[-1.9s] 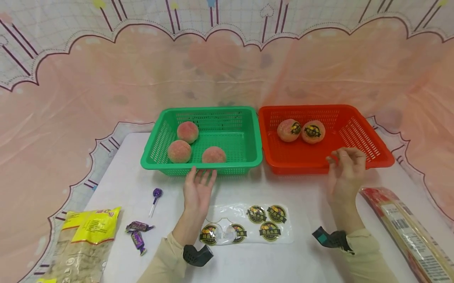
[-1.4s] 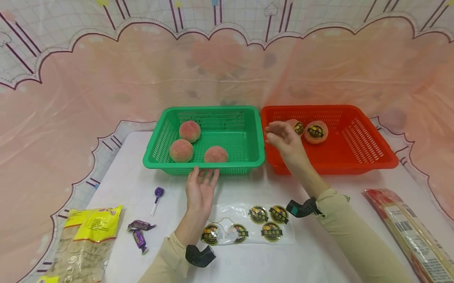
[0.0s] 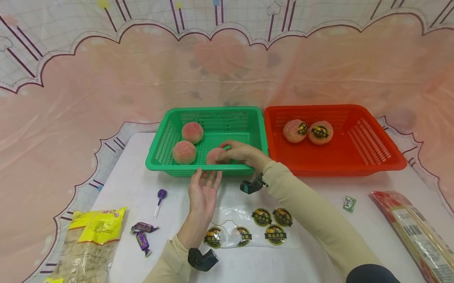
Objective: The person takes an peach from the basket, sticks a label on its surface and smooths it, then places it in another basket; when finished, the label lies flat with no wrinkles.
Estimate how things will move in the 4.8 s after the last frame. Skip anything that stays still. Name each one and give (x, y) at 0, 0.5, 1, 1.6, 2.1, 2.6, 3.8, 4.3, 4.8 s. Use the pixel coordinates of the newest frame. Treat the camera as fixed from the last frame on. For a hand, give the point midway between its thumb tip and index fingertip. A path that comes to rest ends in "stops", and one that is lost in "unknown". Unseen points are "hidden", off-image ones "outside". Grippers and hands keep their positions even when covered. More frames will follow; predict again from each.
pink peach: (217, 156) (220, 152) (229, 149) (252, 174) (258, 192) (260, 190) stops
round black and gold sticker: (262, 217) (262, 217) (262, 217) (262, 217) (262, 217) (262, 217) (252, 214) (259, 201) (259, 198)
left hand: (197, 167) (197, 167) (197, 167) (196, 167) (198, 168) (241, 191) (242, 209) (247, 201) (250, 194)
right hand: (213, 152) (215, 144) (227, 138) (253, 165) (256, 183) (258, 181) (271, 190) (265, 202) (261, 198)

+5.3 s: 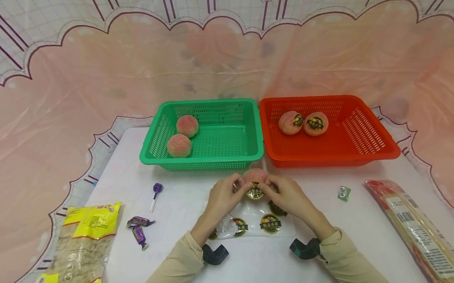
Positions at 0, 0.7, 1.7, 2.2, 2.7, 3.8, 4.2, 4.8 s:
pink peach: (255, 182) (254, 184) (254, 184) (253, 185) (253, 185) (251, 187) (253, 187) (294, 135)
round black and gold sticker: (255, 191) (254, 195) (253, 192) (253, 193) (254, 194) (255, 194) (258, 195) (300, 141)
left hand: (243, 186) (248, 182) (249, 184) (247, 186) (244, 184) (250, 184) (251, 181) (290, 128)
right hand: (258, 190) (252, 180) (252, 182) (250, 184) (252, 184) (279, 167) (337, 157) (350, 153)

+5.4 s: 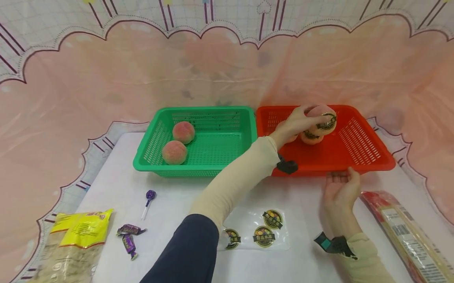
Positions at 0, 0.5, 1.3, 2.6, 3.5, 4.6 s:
pink peach: (321, 120) (332, 137) (335, 152) (337, 155) stops
round black and gold sticker: (327, 121) (337, 139) (339, 155) (344, 159) stops
left hand: (319, 111) (330, 128) (333, 145) (317, 138) (220, 177) (189, 168)
right hand: (345, 163) (344, 162) (346, 162) (346, 163) (343, 162) (317, 152)

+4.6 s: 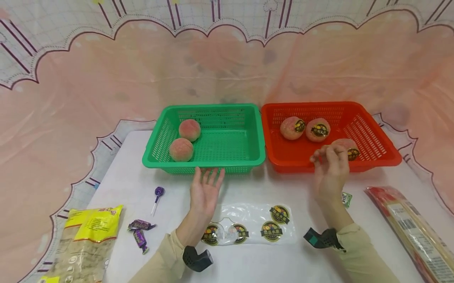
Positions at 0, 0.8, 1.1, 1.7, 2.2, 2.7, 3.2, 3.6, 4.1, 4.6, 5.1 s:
pink peach: (182, 150) (182, 150) (182, 150) (182, 150) (180, 150) (186, 144) (208, 143) (237, 156) (251, 187) (250, 191) (251, 191)
left hand: (196, 165) (195, 168) (195, 168) (194, 168) (194, 168) (194, 168) (193, 168) (193, 168) (194, 168) (195, 168) (207, 170)
right hand: (324, 148) (223, 108) (200, 116) (178, 139) (175, 143) (181, 136) (204, 135) (235, 149) (252, 180) (249, 184) (255, 187)

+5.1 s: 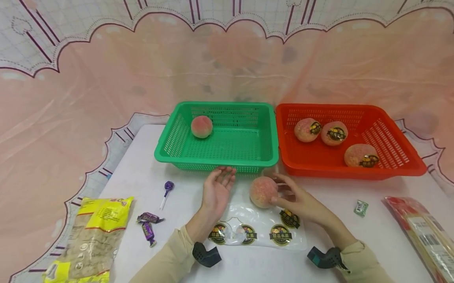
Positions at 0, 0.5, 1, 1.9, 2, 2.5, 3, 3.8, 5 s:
round black and gold sticker: (289, 219) (291, 217) (287, 204) (266, 195) stops
left hand: (218, 168) (229, 171) (235, 173) (254, 190) (254, 190) (253, 187) (257, 186) stops
right hand: (268, 189) (286, 213) (284, 203) (269, 201) (268, 200) (268, 197) (264, 187) (262, 192) (262, 185)

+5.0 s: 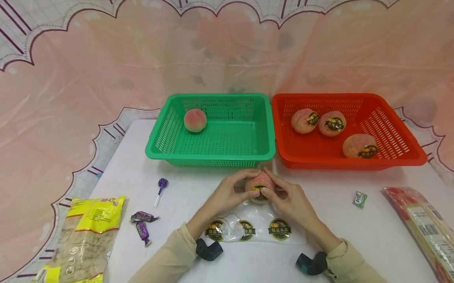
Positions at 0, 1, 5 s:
pink peach: (260, 187) (258, 190) (330, 145)
round black and gold sticker: (260, 193) (260, 196) (338, 147)
left hand: (254, 185) (254, 184) (323, 135)
right hand: (259, 181) (316, 164) unknown

